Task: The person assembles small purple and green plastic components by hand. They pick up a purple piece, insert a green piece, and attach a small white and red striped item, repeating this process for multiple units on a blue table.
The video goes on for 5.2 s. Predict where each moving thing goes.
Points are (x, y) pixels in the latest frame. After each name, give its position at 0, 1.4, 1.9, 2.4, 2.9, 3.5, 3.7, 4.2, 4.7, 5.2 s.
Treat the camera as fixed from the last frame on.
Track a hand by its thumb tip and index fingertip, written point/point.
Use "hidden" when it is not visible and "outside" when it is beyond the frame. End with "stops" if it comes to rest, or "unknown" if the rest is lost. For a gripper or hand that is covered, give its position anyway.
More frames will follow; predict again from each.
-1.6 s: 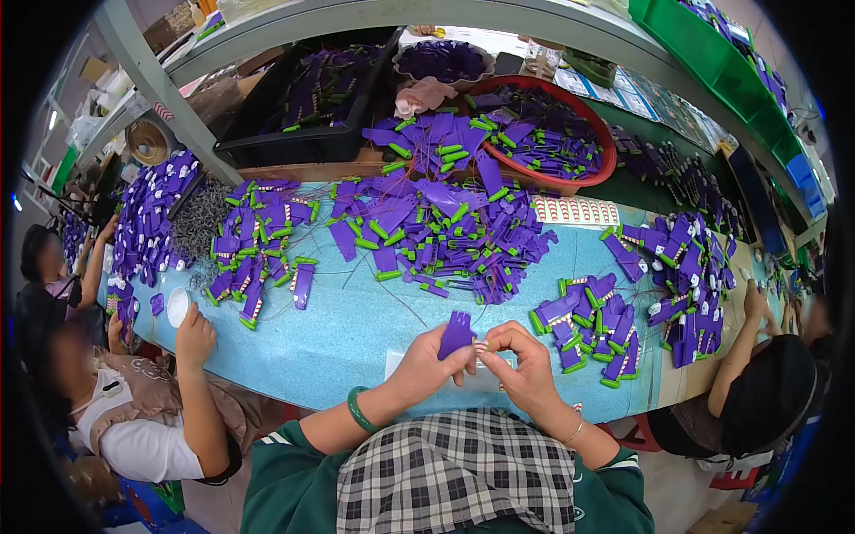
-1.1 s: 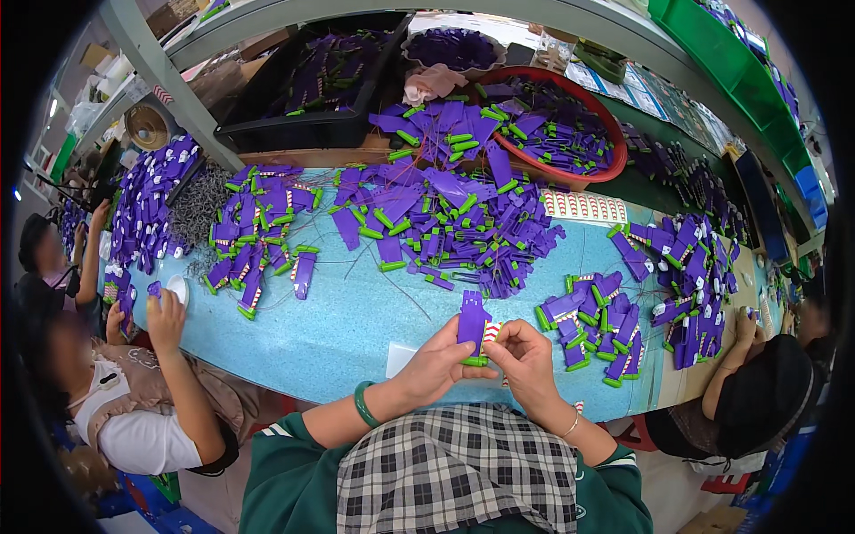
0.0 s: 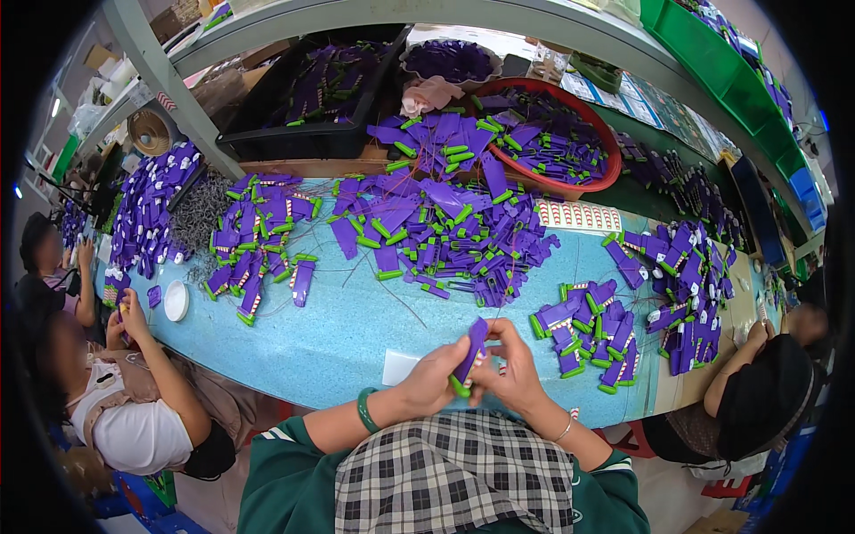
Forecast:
purple wing with green tip: (470, 356) (479, 367) (504, 342) (489, 333) (496, 347) (472, 346) (475, 351) (449, 318) (479, 338) (475, 361)
red and white striped sticker: (477, 360) (495, 366) (512, 341) hidden hidden (478, 346) hidden hidden hidden hidden
small purple insert with green tip: hidden hidden hidden (470, 345) (463, 335) (501, 363) hidden hidden hidden hidden
left hand: (472, 342)/(486, 366) (466, 376)/(470, 369) (445, 299)/(444, 289) (470, 351)/(475, 338) (461, 344)/(465, 333) (477, 359)/(480, 350) (472, 367)/(472, 359) (448, 326)/(454, 318) (481, 351)/(481, 347) (484, 370)/(475, 369)
right hand: (466, 365)/(478, 340) (502, 388)/(500, 393) (502, 359)/(498, 337) (487, 350)/(477, 336) (507, 362)/(503, 341) (481, 375)/(482, 353) (490, 367)/(490, 356) (557, 246)/(559, 243) (504, 338)/(503, 333) (486, 357)/(492, 353)

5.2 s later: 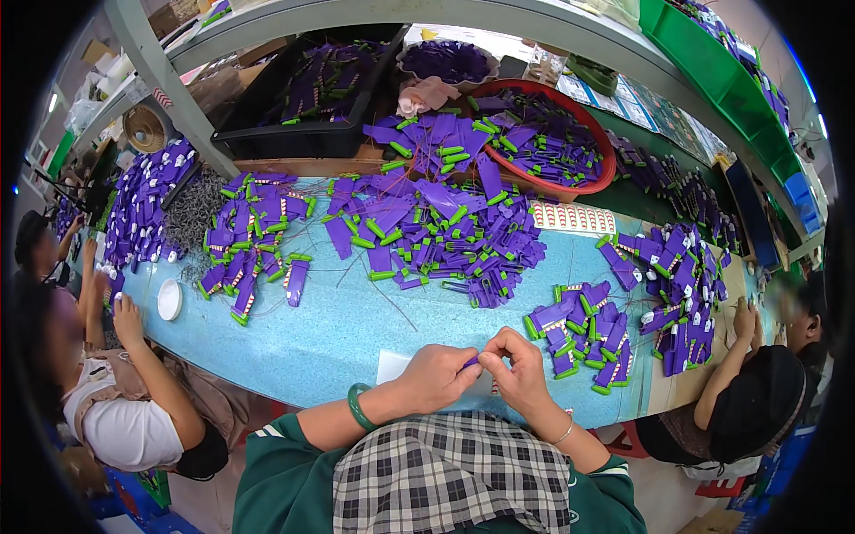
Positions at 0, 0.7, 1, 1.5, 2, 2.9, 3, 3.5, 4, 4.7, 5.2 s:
purple wing with green tip: (470, 362) (527, 354) (548, 350) (544, 319) stops
purple wing with green tip: (338, 236) (338, 236) (338, 236) (345, 239) (296, 246) (439, 333) (451, 337) (453, 327) (461, 329) (466, 341) (476, 363)
red and white striped sticker: (496, 386) (496, 386) (496, 386) (496, 376) (486, 379) (482, 344) (485, 347) (490, 332) (481, 335) (484, 348) (465, 363)
left hand: (478, 371)/(469, 370) (469, 334)/(469, 335) (398, 290)/(403, 280) (330, 238)/(341, 220) (308, 245)/(312, 233) (463, 347)/(463, 342) (468, 351)/(467, 346) (459, 335)/(468, 323) (464, 347)/(478, 322) (476, 363)/(484, 345) (479, 349)/(481, 382)
right hand: (480, 358)/(486, 354) (509, 337)/(525, 309) (557, 326)/(560, 320) (498, 375)/(504, 363) (490, 371)/(490, 368) (496, 347)/(499, 333) (493, 348)/(496, 332) (477, 345)/(483, 342) (473, 352)/(482, 349) (481, 350)/(492, 355) (456, 373)/(458, 355)

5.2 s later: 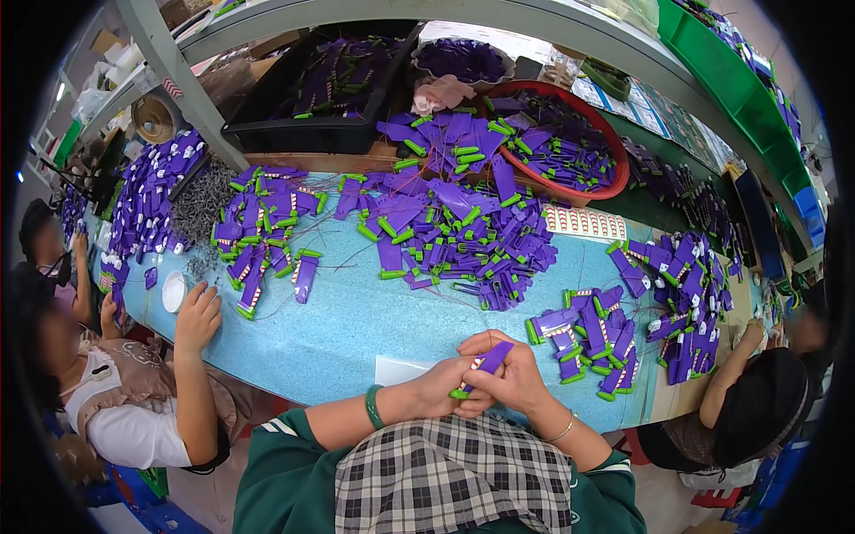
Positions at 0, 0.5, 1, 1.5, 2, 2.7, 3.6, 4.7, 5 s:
purple wing with green tip: (485, 366) (471, 367) (479, 384) (483, 347) (498, 354) (486, 345) (494, 372) (429, 325) (442, 328)
red and white striped sticker: (474, 366) (484, 363) (493, 383) (497, 352) (510, 355) (500, 337) (499, 367) hidden hidden
left hand: (488, 351)/(489, 384) (468, 367)/(469, 366) (464, 380)/(472, 381) (483, 360)/(476, 354) (499, 360)/(495, 360) (481, 349)/(486, 338) (472, 368)/(478, 359) (448, 326)/(452, 322) (456, 328)/(463, 325)
right hand: (464, 375)/(467, 357) (493, 352)/(485, 348) (481, 352)/(474, 373) (503, 373)/(500, 349) (487, 371)/(488, 356) (497, 361)/(495, 339) (508, 382)/(496, 363) (546, 267)/(550, 260) (547, 278)/(551, 268)

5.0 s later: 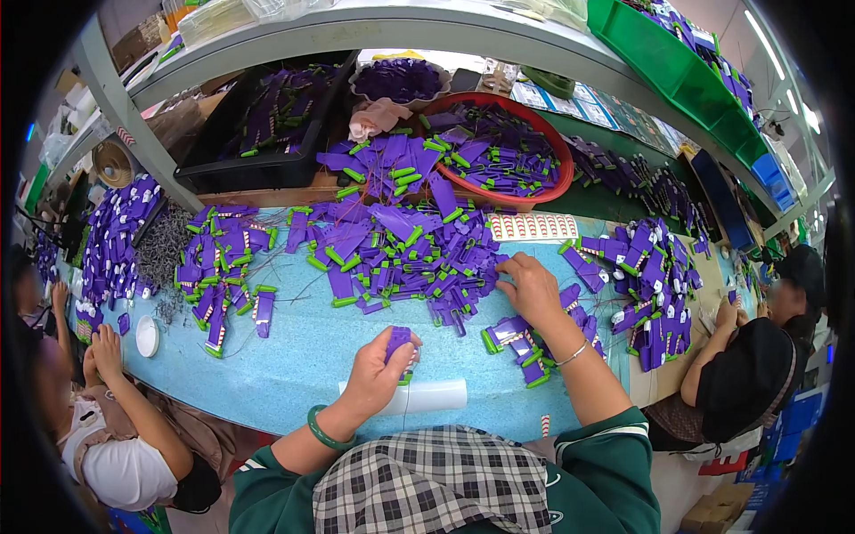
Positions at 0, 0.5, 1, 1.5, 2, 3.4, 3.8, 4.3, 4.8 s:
purple wing with green tip: (398, 348) (406, 354) (425, 358) (439, 378) (435, 373) (503, 332) stops
purple wing with green tip: hidden hidden hidden hidden hidden (372, 258) (353, 306) (355, 322) (352, 346)
white sticker backing strip: (412, 396) (412, 396) (412, 396) (412, 396) (412, 396) (407, 415) (537, 486) hidden hidden
small purple clip: hidden (481, 290) (463, 344) hidden hidden hidden hidden hidden hidden
left hand: (410, 348)/(417, 344) (415, 355)/(420, 352) (432, 364)/(437, 361) (447, 385)/(439, 382) (439, 365)/(450, 377) (367, 248)/(375, 222) (358, 311)/(362, 298) (361, 327)/(368, 321) (357, 349)/(362, 343)
right hand: (501, 287)/(504, 277) (490, 299)/(488, 288) (468, 342)/(467, 337) (445, 375)/(454, 372) (447, 352)/(448, 341) (460, 404)/(453, 390) (545, 499)/(538, 498) (548, 465)/(538, 462) (528, 488)/(520, 486)

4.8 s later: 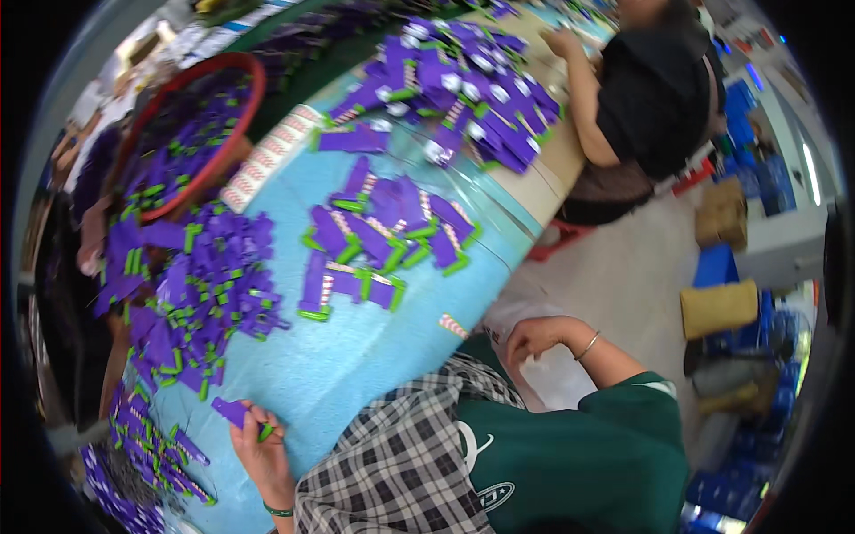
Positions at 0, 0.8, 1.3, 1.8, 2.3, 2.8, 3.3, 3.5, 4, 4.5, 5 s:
purple wing with green tip: (240, 415) (247, 410) (252, 388) (258, 381) (275, 390) (280, 400) (281, 408) (274, 398) (280, 402) (273, 399) (262, 390)
sheet of red-striped stickers: (271, 158) (271, 158) (271, 158) (261, 163) (310, 381) (332, 378) (339, 369) (329, 365) (334, 385) (343, 397) (343, 397)
red and white striped sticker: hidden hidden hidden hidden hidden hidden hidden (296, 395) (302, 414) (283, 385) (282, 370)
left hand: (245, 414)/(245, 403) (254, 409)/(253, 396) (267, 388)/(262, 372) (269, 381)/(271, 365) (290, 383)/(290, 376) (297, 388)/(295, 388) (293, 394)/(292, 394) (286, 390)/(287, 386) (294, 394)/(301, 388) (291, 398)/(289, 388) (273, 394)/(262, 369)
right hand: (517, 364)/(509, 366) (450, 334)/(445, 315) (390, 268)/(368, 260) (295, 165)/(290, 162) (332, 390)/(308, 378) (304, 387)/(302, 376) (402, 336)/(414, 318) (384, 318)/(379, 304) (300, 398)/(293, 395) (293, 382)/(281, 373) (289, 385)/(291, 377)

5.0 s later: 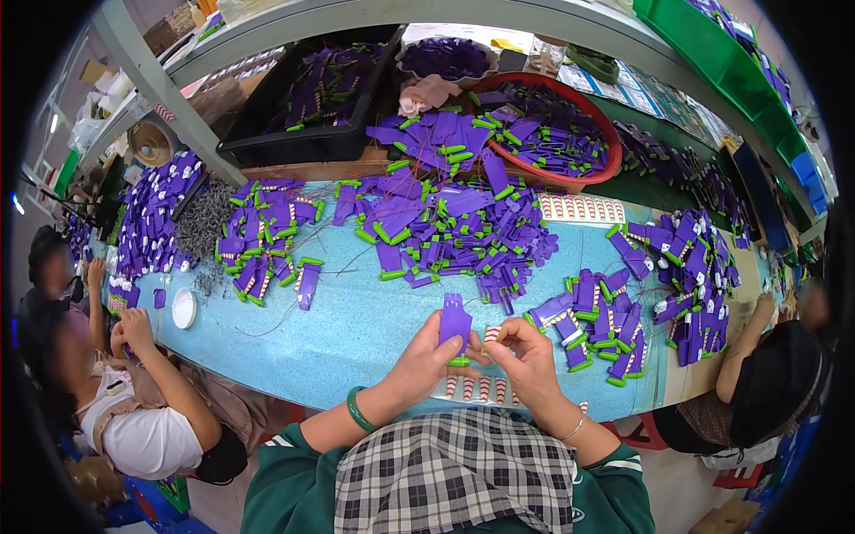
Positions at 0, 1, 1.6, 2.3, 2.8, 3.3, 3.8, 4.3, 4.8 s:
purple wing with green tip: (454, 328) (467, 337) (482, 359) (476, 365) (481, 377) (547, 318) (502, 345) (506, 345) (469, 350)
red and white striped sticker: (492, 334) (487, 344) (472, 361) (482, 361) (490, 361) (561, 322) (519, 339) (501, 342) (484, 345)
small purple insert with green tip: hidden hidden hidden hidden hidden (513, 296) (483, 358) (481, 333) (507, 360)
left hand: (463, 339)/(469, 318) (479, 357)/(485, 336) (487, 350)/(495, 381) (463, 368)/(467, 371) (465, 376)/(473, 374) (503, 314)/(510, 304) (487, 351)/(495, 337) (480, 341)/(482, 331) (483, 360)/(485, 353)
right hand: (485, 346)/(490, 343) (481, 351)/(492, 354) (464, 371)/(463, 352) (485, 343)/(488, 350) (481, 374)/(480, 398) (544, 336)/(542, 322) (509, 361)/(502, 344) (520, 358)/(521, 338) (486, 377)/(492, 358)

